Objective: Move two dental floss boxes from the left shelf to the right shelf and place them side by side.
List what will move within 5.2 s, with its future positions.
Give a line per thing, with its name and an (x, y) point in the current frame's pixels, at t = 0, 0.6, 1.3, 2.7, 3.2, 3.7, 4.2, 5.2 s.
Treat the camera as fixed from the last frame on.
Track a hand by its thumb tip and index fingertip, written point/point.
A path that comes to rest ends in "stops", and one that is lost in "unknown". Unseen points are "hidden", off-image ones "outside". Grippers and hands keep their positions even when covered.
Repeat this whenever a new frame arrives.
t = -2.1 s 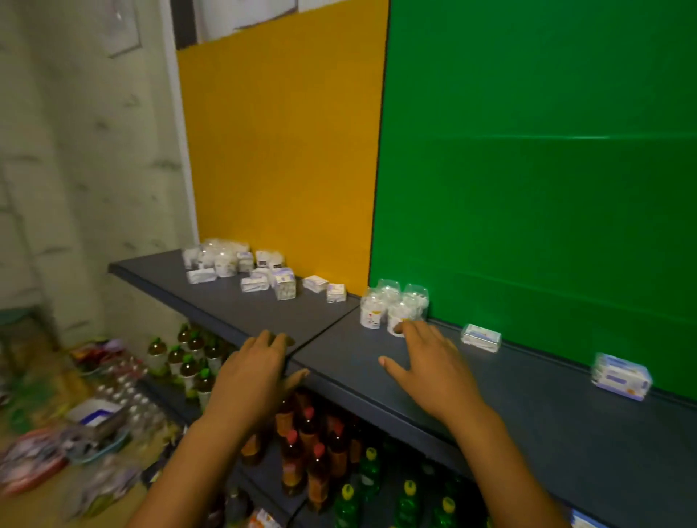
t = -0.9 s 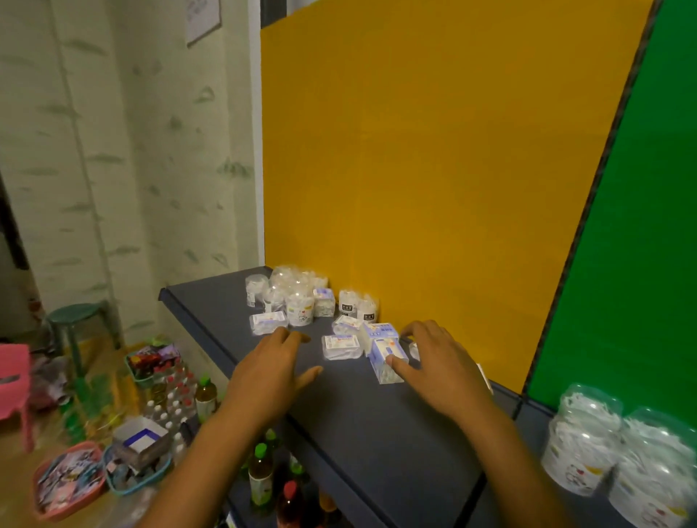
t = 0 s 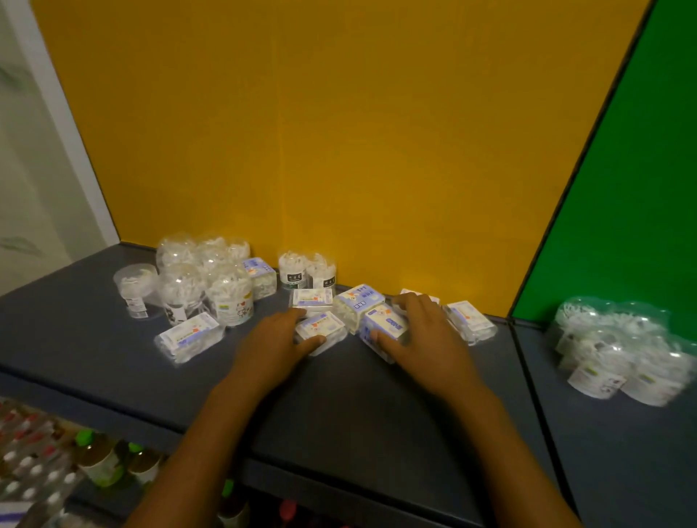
flat clear dental floss box: (322, 331) (325, 294) (327, 294) outside outside outside outside outside
thick blue and white dental floss pack: (382, 329) (386, 328) (404, 321) outside outside outside outside outside
left hand: (323, 334)/(307, 304) (334, 303)/(328, 291) (326, 303)/(324, 292) outside outside outside outside outside
right hand: (371, 329)/(392, 295) (372, 342)/(395, 303) (399, 340)/(418, 306) outside outside outside outside outside

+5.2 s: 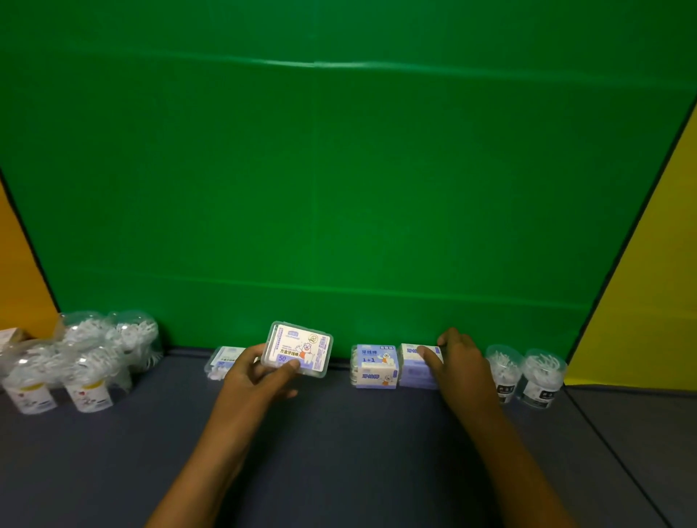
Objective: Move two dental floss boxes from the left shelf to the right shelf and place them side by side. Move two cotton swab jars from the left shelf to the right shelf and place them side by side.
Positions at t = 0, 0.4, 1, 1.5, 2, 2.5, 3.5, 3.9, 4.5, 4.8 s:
flat clear dental floss box: (298, 349) (296, 349) (291, 363) (291, 369) stops
left hand: (296, 364)/(290, 348) (295, 360)/(276, 330) (295, 374)/(270, 336) (253, 370)/(244, 338) (180, 403)/(162, 357) outside unknown
right hand: (424, 345)/(440, 342) (415, 337)/(424, 320) (350, 343)/(364, 321) (312, 354)/(326, 329) (259, 387)/(284, 351) (82, 505)/(145, 421) outside outside outside outside

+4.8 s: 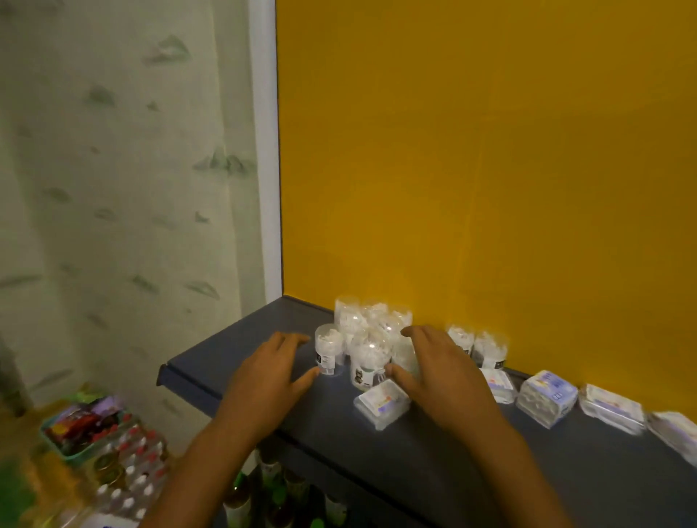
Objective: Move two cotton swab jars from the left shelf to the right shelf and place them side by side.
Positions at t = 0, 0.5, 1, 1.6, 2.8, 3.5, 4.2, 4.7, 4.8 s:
clear swab jar with black label: (329, 348) (329, 348) (325, 350) (258, 321) (500, 473) outside outside outside outside
domed swab jar with dark printed label: (369, 363) (369, 363) (369, 363) (365, 359) outside hidden outside outside outside
left hand: (320, 363)/(309, 330) (319, 357)/(317, 319) (319, 366)/(316, 333) (259, 334)/(247, 310) outside/(482, 437) outside outside outside outside
right hand: (385, 360)/(399, 328) (357, 346)/(375, 323) (354, 342)/(372, 319) (343, 349)/(370, 322) outside unknown

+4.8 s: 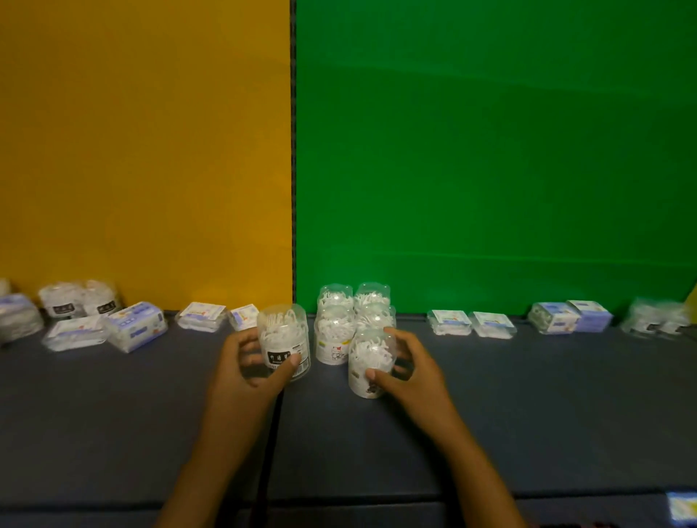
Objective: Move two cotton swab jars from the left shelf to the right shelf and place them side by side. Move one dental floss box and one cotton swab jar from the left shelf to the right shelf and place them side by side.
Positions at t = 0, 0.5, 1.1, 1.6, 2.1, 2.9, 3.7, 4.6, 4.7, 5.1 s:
clear swab jar with black label: (283, 342) (395, 342) (588, 360) outside outside outside outside hidden hidden hidden
left hand: (297, 356)/(266, 325) (393, 360)/(357, 323) (586, 383)/(555, 341) outside outside outside/(676, 326) outside/(688, 327) outside outside outside
right hand: (368, 377)/(383, 334) (471, 359)/(479, 323) outside outside outside outside outside outside/(597, 449) outside/(548, 456) (355, 487)/(311, 393)

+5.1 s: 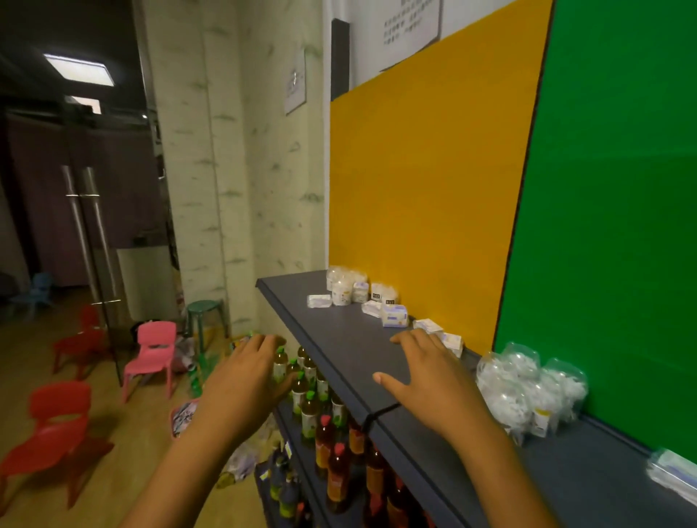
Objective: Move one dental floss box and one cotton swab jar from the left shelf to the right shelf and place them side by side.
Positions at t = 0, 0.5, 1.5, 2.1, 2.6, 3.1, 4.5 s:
flat clear dental floss box: (319, 300) (319, 300) (319, 300) (319, 300) (315, 293) (305, 264) (355, 323)
domed swab jar with white label: (341, 293) (341, 293) (341, 293) (341, 293) (341, 293) (341, 291) (408, 384)
left hand: (304, 370)/(290, 337) (300, 332)/(290, 309) (278, 292)/(279, 280) (313, 295)/(312, 284) (310, 294)/(311, 281) (298, 268)/(300, 251) (337, 329)/(343, 297)
right hand: (372, 367)/(388, 331) (343, 328)/(356, 305) (308, 289)/(325, 279) (328, 288)/(343, 278) (331, 284)/(345, 275) (328, 280)/(341, 267) (379, 360)/(409, 351)

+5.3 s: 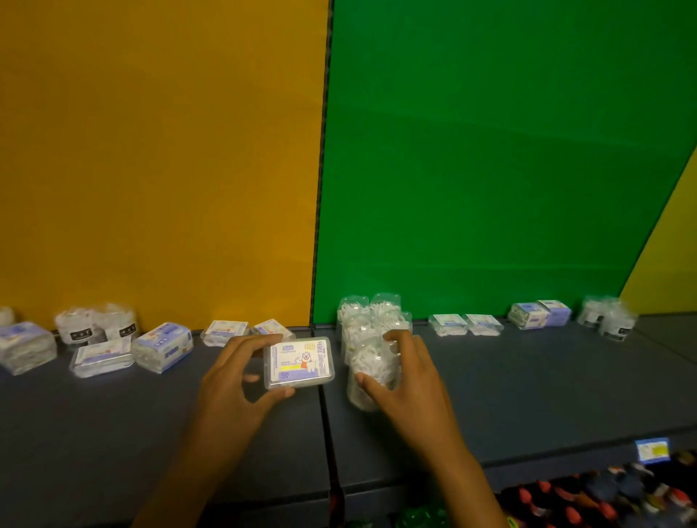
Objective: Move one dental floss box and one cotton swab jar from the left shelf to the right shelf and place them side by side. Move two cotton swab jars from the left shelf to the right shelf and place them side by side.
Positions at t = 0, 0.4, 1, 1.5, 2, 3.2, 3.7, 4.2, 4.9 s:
flat clear dental floss box: (298, 364) (296, 355) (373, 352) (522, 399) (506, 355) (474, 335) (474, 341) stops
left hand: (290, 388)/(280, 337) (289, 373)/(278, 331) (372, 376)/(365, 328) (532, 427)/(521, 376) (515, 370)/(499, 331) (481, 339)/(461, 315) (523, 360)/(492, 329) (547, 431)/(489, 376) outside/(52, 524)
right hand: (358, 373)/(383, 336) (348, 362)/(369, 333) (459, 358)/(469, 333) (598, 405)/(596, 379) (574, 365)/(573, 340) (515, 327)/(516, 309) (562, 355)/(554, 322) (592, 423)/(565, 362) (274, 512)/(288, 402)

